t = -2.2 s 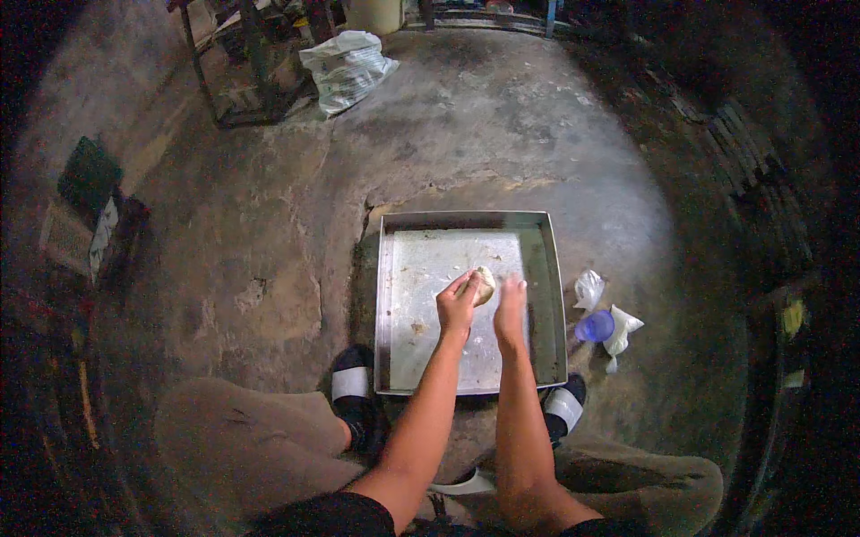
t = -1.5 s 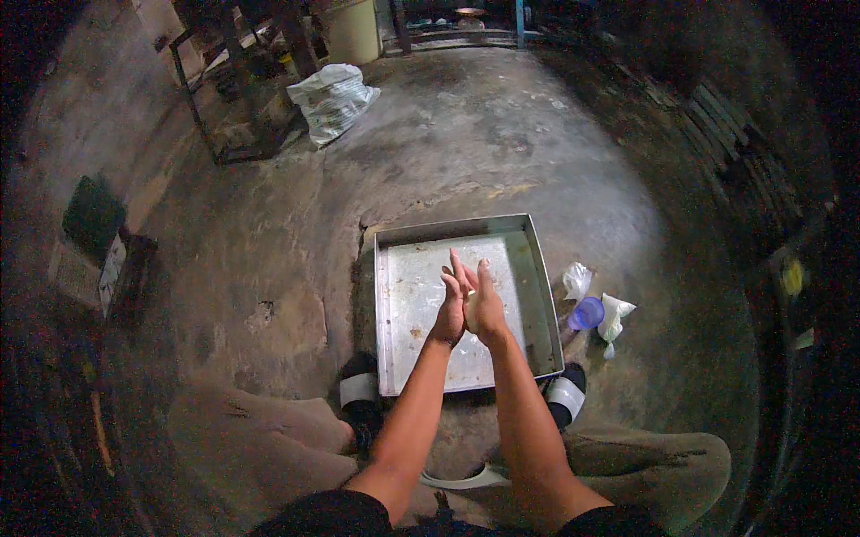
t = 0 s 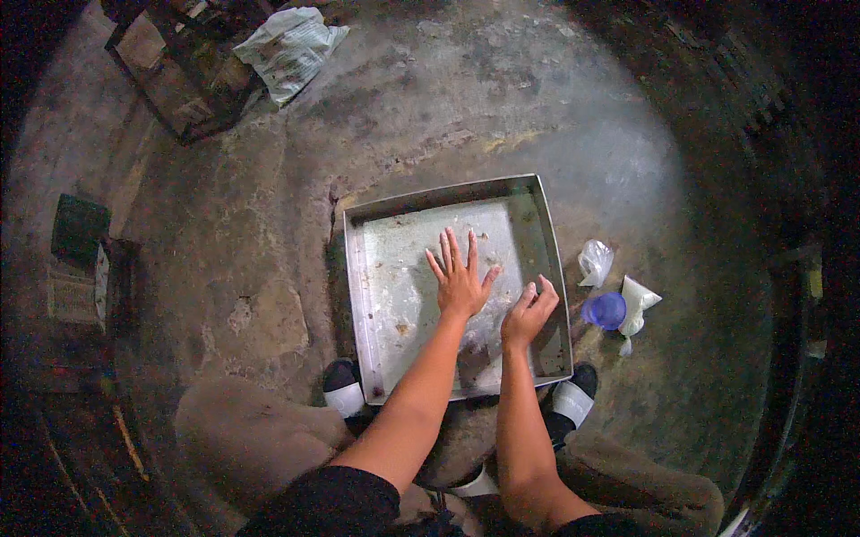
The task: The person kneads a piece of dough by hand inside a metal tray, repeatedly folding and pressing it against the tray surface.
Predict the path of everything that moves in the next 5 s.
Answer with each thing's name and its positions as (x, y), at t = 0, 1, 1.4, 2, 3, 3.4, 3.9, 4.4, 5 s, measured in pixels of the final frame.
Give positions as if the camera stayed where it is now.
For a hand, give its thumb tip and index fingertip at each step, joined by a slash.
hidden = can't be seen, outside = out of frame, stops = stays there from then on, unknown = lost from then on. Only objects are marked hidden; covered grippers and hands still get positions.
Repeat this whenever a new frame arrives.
lump of pale dough: hidden (461, 286) (448, 297) (458, 287) (444, 284) (474, 276) (478, 296) (484, 306) (411, 324)
left hand: (497, 269)/(471, 235) (400, 274)/(385, 257) (450, 323)/(442, 306) (472, 356)/(458, 329) (427, 311)/(409, 296) (436, 304)/(433, 300) (464, 302)/(470, 288) (423, 299)/(477, 294) (366, 290)/(410, 268)
right hand: (531, 286)/(541, 279) (470, 238)/(489, 224) (445, 270)/(471, 245) (481, 243)/(496, 236) (453, 286)/(450, 258) (484, 269)/(482, 257) (499, 284)/(479, 281) (501, 294)/(485, 290) (419, 326)/(425, 290)

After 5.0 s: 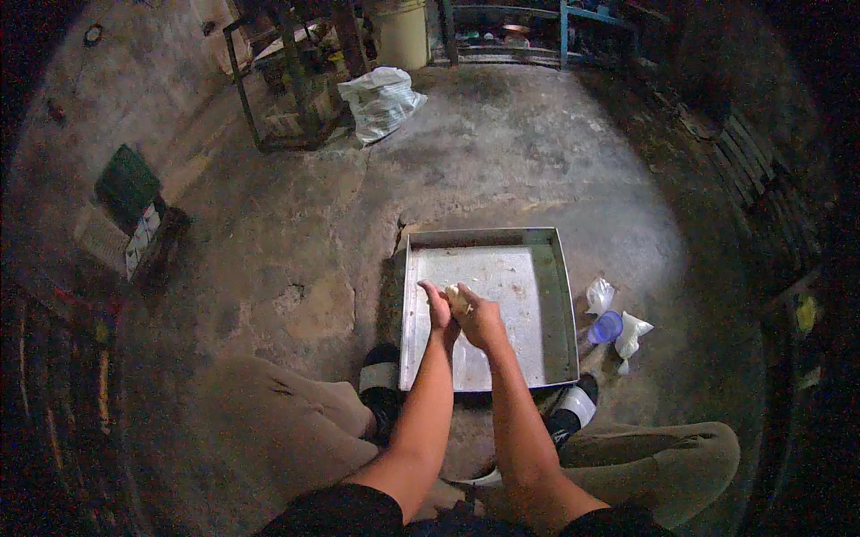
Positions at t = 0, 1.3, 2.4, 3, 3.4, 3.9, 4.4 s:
lump of pale dough: (456, 298) (473, 266) (495, 322) stops
left hand: (415, 282)/(450, 276) (397, 257)/(430, 236) (432, 282)/(452, 273) (460, 282)/(486, 278) (426, 284)/(447, 276) (453, 281)/(507, 274) (462, 283)/(452, 273)
right hand: (455, 311)/(464, 286) (457, 276)/(482, 257) (462, 288)/(473, 280) (475, 288)/(489, 277) (445, 294)/(448, 283) (533, 273)/(500, 273) (480, 302)/(475, 304)

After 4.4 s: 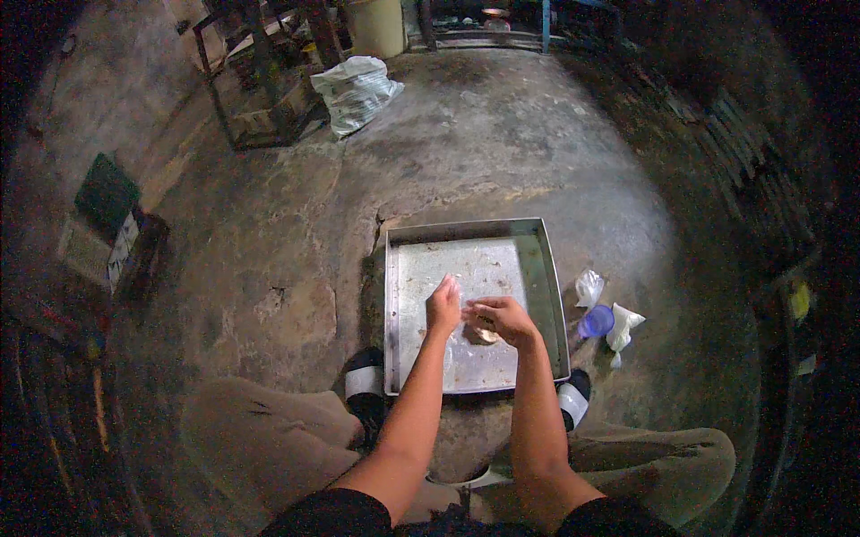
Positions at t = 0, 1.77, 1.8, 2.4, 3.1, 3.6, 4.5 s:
lump of pale dough: (488, 329) (488, 329) (488, 329) (484, 319) (477, 289) (451, 318) (451, 310)
left hand: (457, 285)/(447, 274) (447, 320)/(450, 325) (447, 321)/(453, 331) (465, 330)/(456, 313) (453, 327)/(454, 309) (428, 309)/(428, 307) (433, 316)/(426, 322)
right hand: (475, 305)/(471, 307) (503, 296)/(511, 304) (504, 298)/(512, 305) (486, 323)/(495, 299) (476, 308)/(479, 282) (456, 329)/(467, 304) (459, 321)/(457, 304)

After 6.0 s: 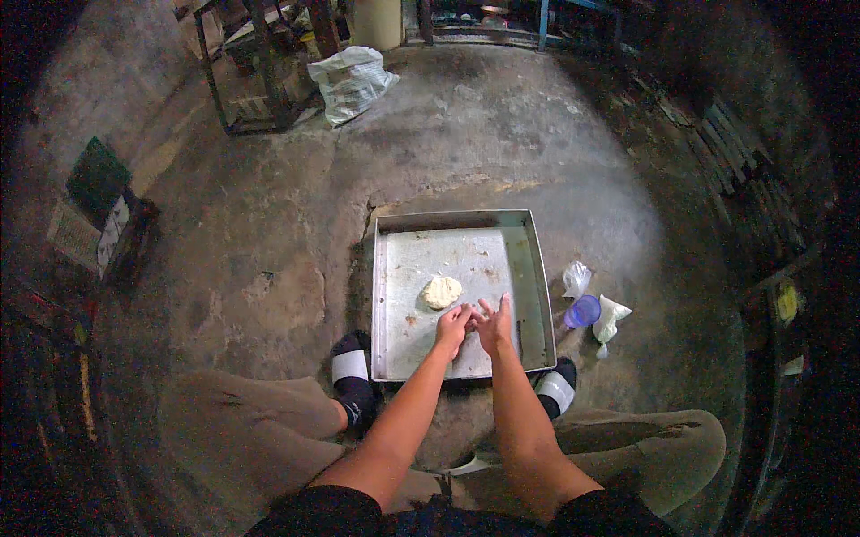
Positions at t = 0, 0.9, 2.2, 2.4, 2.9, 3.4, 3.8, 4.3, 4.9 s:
lump of pale dough: (442, 291) (442, 291) (442, 291) (442, 291) (442, 291) (448, 286) (481, 290) (518, 300) (468, 285)
left hand: (471, 308)/(473, 307) (467, 295)/(470, 297) (463, 302)/(461, 305) (469, 299)/(466, 317) (466, 302)/(471, 299) (453, 309)/(459, 283) (468, 288)/(472, 284) (496, 326)/(510, 297) (459, 272)/(460, 277)
right hand: (505, 296)/(500, 296) (517, 294)/(508, 288) (485, 297)/(486, 300) (491, 296)/(488, 317) (467, 305)/(468, 309) (509, 300)/(511, 294) (502, 272)/(474, 282) (529, 275)/(513, 290) (485, 269)/(473, 267)

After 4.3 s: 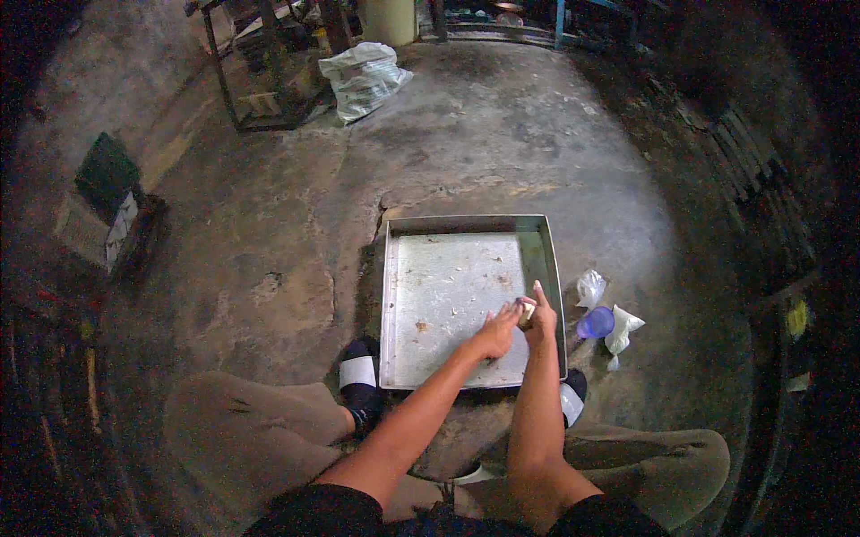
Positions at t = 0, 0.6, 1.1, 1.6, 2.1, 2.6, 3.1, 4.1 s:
lump of pale dough: (528, 311) (477, 297) (509, 302) (513, 304) (463, 308) (478, 301) (504, 295) (495, 301)
left hand: (505, 334)/(520, 305) (468, 280)/(469, 283) (514, 298)/(500, 282) (498, 278)/(488, 287) (437, 266)/(458, 282) (445, 266)/(428, 260) (514, 288)/(500, 270) (489, 277)/(466, 263)
right hand: (540, 282)/(523, 297) (494, 277)/(482, 273) (529, 277)/(493, 287) (524, 275)/(513, 294) (499, 266)/(481, 261) (503, 272)/(472, 286) (532, 268)/(501, 276) (504, 277)/(501, 296)

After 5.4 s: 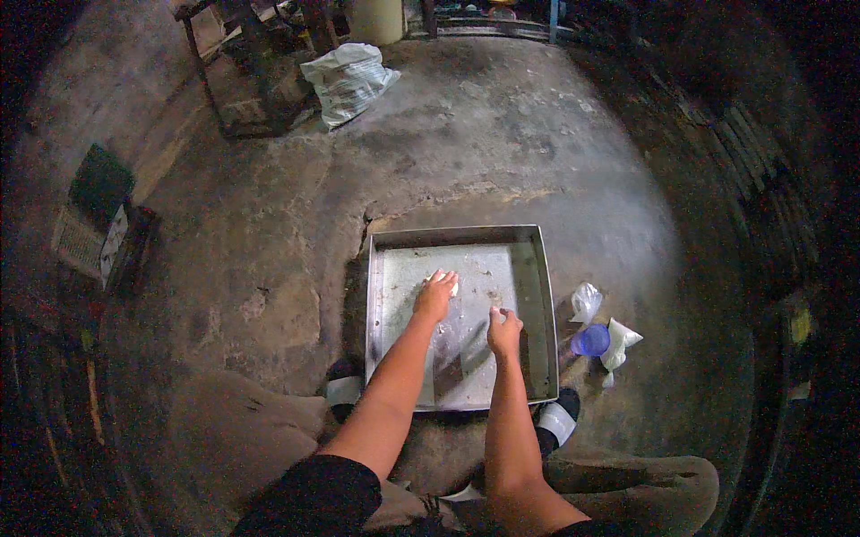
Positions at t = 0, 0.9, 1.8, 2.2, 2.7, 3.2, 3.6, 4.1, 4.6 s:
lump of pale dough: (446, 285) (446, 322) (439, 305) (478, 348) (466, 318) (473, 338) (471, 354) (510, 322) (465, 339)
left hand: (448, 293)/(456, 277) (446, 336)/(451, 318) (441, 317)/(444, 300) (480, 352)/(481, 341) (468, 331)/(471, 318) (469, 347)/(476, 329) (435, 334)/(435, 311) (447, 338)/(445, 324) (429, 347)/(444, 332)
right hand: (494, 309)/(503, 311) (495, 314)/(504, 317) (504, 319)/(509, 322) (508, 319)/(509, 322) (525, 321)/(522, 326) (477, 337)/(485, 324) (460, 357)/(467, 345) (509, 323)/(512, 311) (460, 340)/(468, 340)

